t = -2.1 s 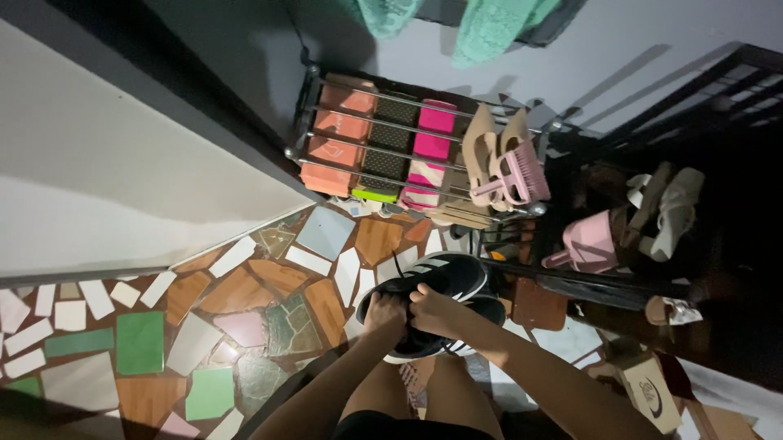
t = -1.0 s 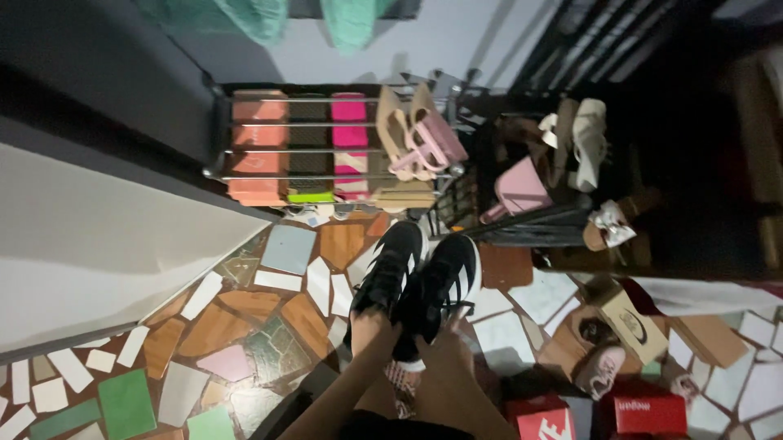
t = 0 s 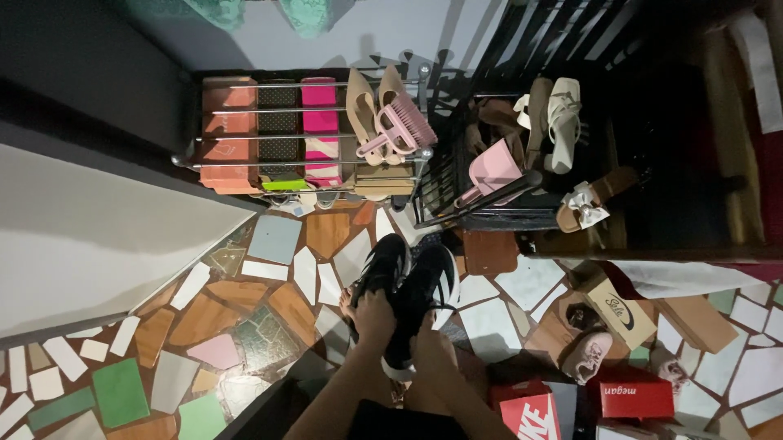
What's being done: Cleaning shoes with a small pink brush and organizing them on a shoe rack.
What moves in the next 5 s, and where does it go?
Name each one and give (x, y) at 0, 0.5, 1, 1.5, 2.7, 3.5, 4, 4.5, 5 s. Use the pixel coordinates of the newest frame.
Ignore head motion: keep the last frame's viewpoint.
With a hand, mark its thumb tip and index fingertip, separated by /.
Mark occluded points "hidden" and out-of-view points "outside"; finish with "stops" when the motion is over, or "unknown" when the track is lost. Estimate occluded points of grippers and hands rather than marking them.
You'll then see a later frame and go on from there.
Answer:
black sneaker with white stripes: (380, 275) (389, 312) (379, 277) stops
black sneaker with white stripes: (423, 297) (436, 301) (438, 310) (438, 326) (385, 341) (382, 330) (382, 319) (373, 293) (371, 299)
left hand: (384, 304)/(380, 299) (418, 319)/(399, 297) (404, 353)/(418, 334) (410, 342)/(425, 335) (394, 365)/(396, 361) (355, 317)/(352, 313) (357, 308)/(353, 303) (387, 312)/(393, 318) (379, 322)/(382, 331)
right hand: (419, 338)/(433, 310) (432, 346)/(459, 313) (443, 348)/(464, 317) (446, 349)/(460, 328) (403, 372)/(405, 354) (409, 353)/(410, 354) (411, 341)/(408, 342) (394, 318)/(391, 317) (413, 321)/(409, 316)

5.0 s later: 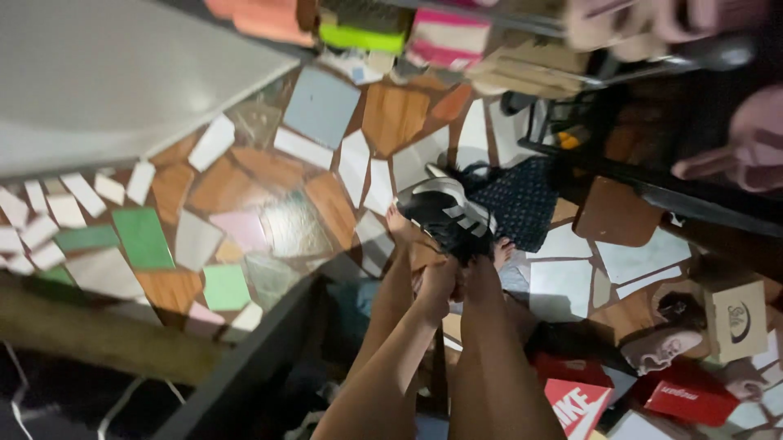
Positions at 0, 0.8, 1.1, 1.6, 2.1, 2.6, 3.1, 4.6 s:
black sneaker with white stripes: (443, 177) (443, 177) (443, 177) (443, 177) (478, 162) (475, 169) (465, 178) (458, 188)
black sneaker with white stripes: (448, 220) (505, 226) (514, 219) (509, 211) (490, 250) (438, 217) (420, 209) (408, 184)
left hand: (455, 256)/(458, 270) (500, 266)/(493, 282) (479, 239)/(484, 259) (434, 200)/(413, 198) (489, 171)/(489, 178) (442, 174)/(431, 170) (421, 206)/(397, 207) (410, 232)/(407, 220)
right hand: (498, 264)/(493, 254) (516, 260)/(504, 274) (527, 246)/(512, 240) (523, 235)/(516, 235) (503, 270)/(498, 268) (442, 234)/(455, 220) (455, 206)/(467, 208) (443, 245)/(448, 232)

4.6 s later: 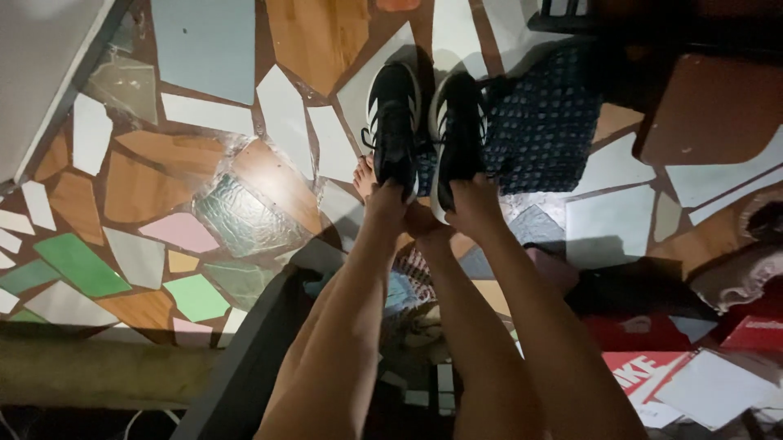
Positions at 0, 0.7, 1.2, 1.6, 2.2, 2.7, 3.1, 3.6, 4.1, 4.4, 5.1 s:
black sneaker with white stripes: (459, 137) (553, 235) outside hidden hidden hidden hidden hidden hidden hidden hidden
black sneaker with white stripes: (393, 128) (451, 181) (579, 285) (638, 303) outside (630, 271) (528, 238) (436, 272) (522, 322) outside outside
left hand: (408, 195)/(401, 178) (448, 268)/(444, 239) (526, 390)/(522, 369) (596, 408)/(591, 378) (725, 422)/(725, 387) (617, 391)/(606, 351) (479, 356)/(486, 325) (366, 374)/(368, 361) (369, 362)/(375, 370) outside outside
right hand: (452, 214)/(457, 194) (491, 289)/(519, 246) (730, 437)/(776, 410) outside unknown

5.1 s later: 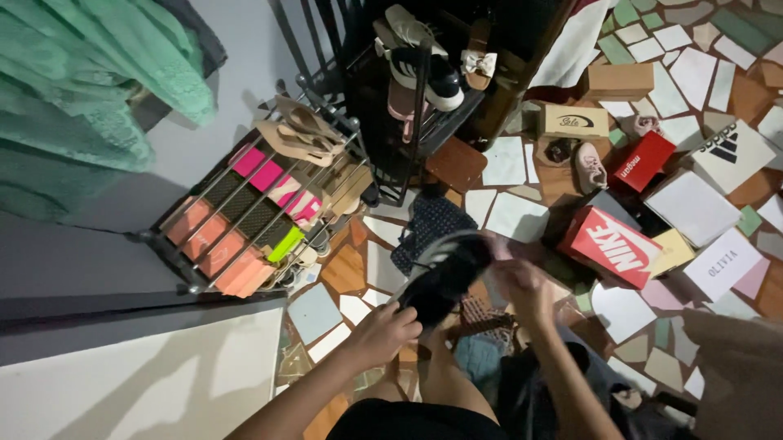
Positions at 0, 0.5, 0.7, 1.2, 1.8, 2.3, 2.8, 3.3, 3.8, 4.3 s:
black sneaker with white stripes: (440, 279) (418, 302) (398, 270) (414, 283) (445, 298) (466, 318) (466, 345) (464, 321) (435, 314) (438, 318)
small pink hand brush: (504, 269) (473, 287) (418, 323) (484, 249) (521, 275) (515, 270) (452, 291) (508, 282) (491, 303) (506, 298)
left hand: (409, 333)/(408, 332) (410, 339)/(404, 320) (388, 313)/(391, 297) (399, 312)/(391, 299) (431, 332)/(422, 316) (433, 362)/(434, 366) (426, 365)/(430, 356) (439, 362)/(443, 353) (437, 313)/(433, 306) (431, 328)/(430, 320)
right hand: (512, 275)/(510, 269) (483, 302)/(478, 292) (453, 331)/(442, 326) (500, 252)/(497, 246) (540, 276)/(543, 272) (522, 258)/(531, 259) (462, 267)/(457, 267) (520, 263)/(515, 261) (520, 282)/(520, 277) (528, 283)/(529, 282)

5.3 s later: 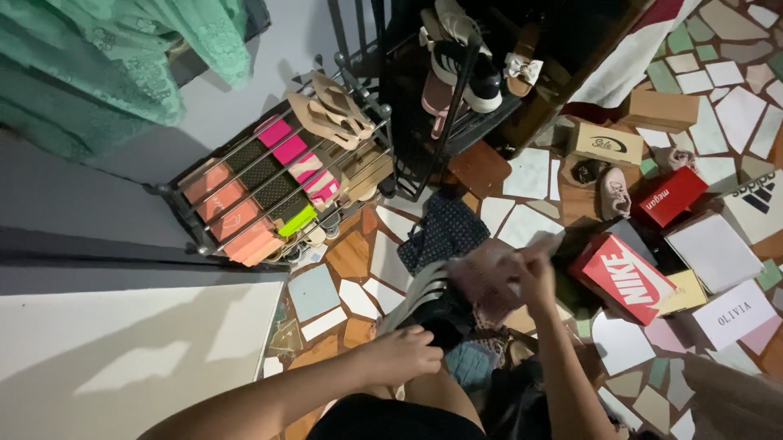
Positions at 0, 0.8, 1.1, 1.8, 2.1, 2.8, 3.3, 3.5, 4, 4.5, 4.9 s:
black sneaker with white stripes: (431, 308) (442, 332) (441, 314) (435, 308) (425, 300) (438, 324) (423, 319) (425, 323) (439, 299) (425, 265) (417, 218)
small pink hand brush: (495, 274) (481, 289) (505, 284) (530, 280) (499, 295) (512, 276) (476, 277) (486, 267) (494, 290) (504, 283) (496, 293)
left hand: (417, 370)/(423, 372) (434, 375)/(434, 367) (424, 360)/(434, 368) (430, 351)/(429, 344) (418, 315)/(415, 308) (424, 358)/(425, 344) (413, 372)/(418, 370) (415, 385)/(414, 379) (427, 361)/(442, 366) (442, 286)/(424, 270) (434, 264)/(430, 250)
right hand: (515, 254)/(512, 255) (493, 256)/(486, 256) (533, 263)/(529, 265) (552, 276)/(546, 280) (517, 283)/(516, 283) (541, 264)/(542, 261) (490, 255)/(488, 258) (494, 250)/(498, 253) (515, 269)/(510, 274) (521, 269)/(523, 267) (512, 275)/(514, 277)

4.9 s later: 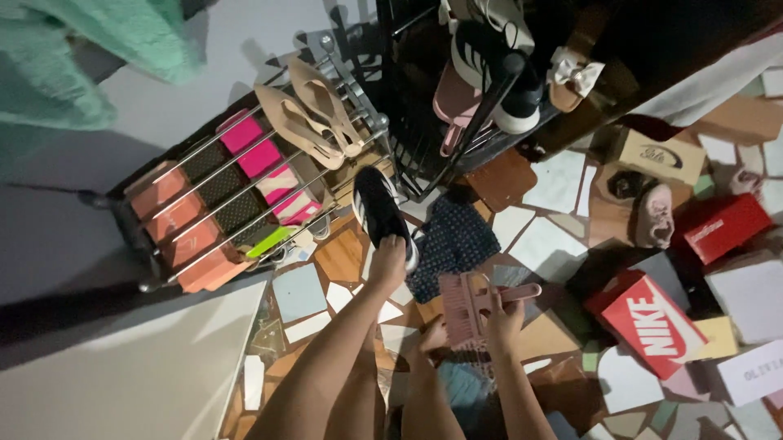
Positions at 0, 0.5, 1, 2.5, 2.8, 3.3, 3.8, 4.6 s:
black sneaker with white stripes: (494, 76) (494, 76) (494, 76) (538, 55) (572, 140) (564, 218) (478, 227) (377, 251)
black sneaker with white stripes: (383, 218) (356, 177) (361, 173) (359, 161) stops
small pink hand brush: (472, 306) (433, 272) (430, 268) (564, 228) (548, 254) (513, 296) (442, 282) (491, 245)
left hand: (404, 260)/(401, 243) (371, 206)/(370, 195) (360, 170)/(360, 174) (531, 132)/(521, 116) (502, 256)/(511, 243) (515, 307)/(495, 271) (435, 232)/(437, 238) (418, 244)/(407, 251)
right hand: (493, 287)/(495, 288) (453, 260)/(457, 260) (450, 257)/(453, 257) (606, 239)/(596, 239) (565, 233)/(562, 242) (509, 276)/(522, 278) (453, 282)/(456, 278) (548, 272)/(548, 251)

